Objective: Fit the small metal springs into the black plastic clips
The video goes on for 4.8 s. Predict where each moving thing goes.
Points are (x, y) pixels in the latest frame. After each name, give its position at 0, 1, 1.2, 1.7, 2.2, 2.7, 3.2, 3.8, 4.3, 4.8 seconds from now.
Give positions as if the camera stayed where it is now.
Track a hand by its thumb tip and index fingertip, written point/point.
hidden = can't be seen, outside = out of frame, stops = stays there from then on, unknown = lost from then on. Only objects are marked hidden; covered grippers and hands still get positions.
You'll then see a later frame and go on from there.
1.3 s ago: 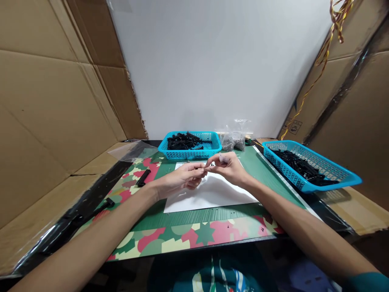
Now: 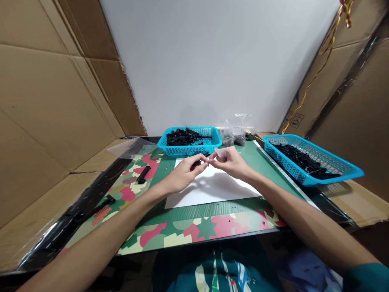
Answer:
black plastic clip: (197, 164) (208, 151) (207, 151) (207, 151) (205, 159) (210, 151) stops
left hand: (209, 163)/(209, 166) (212, 165)/(213, 148) (212, 166)/(211, 148) (211, 165)/(213, 150) (207, 157)/(215, 162) (208, 159)/(214, 158) (208, 161)/(213, 158) (208, 162)/(213, 155) (207, 162)/(212, 147) (207, 162)/(212, 147)
right hand: (207, 163)/(212, 165) (212, 161)/(209, 162) (212, 163)/(207, 163) (211, 164)/(207, 164) (210, 157)/(209, 159) (212, 159)/(208, 159) (211, 163)/(207, 163) (214, 165)/(210, 164) stops

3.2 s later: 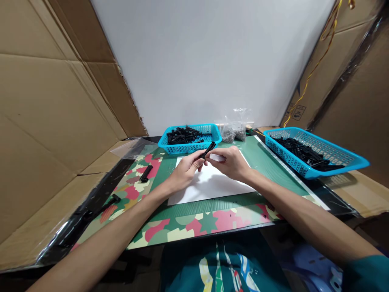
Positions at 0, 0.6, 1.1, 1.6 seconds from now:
left hand: (206, 158)/(212, 155) (206, 159)/(211, 152) (205, 159)/(210, 144) (205, 159)/(210, 144)

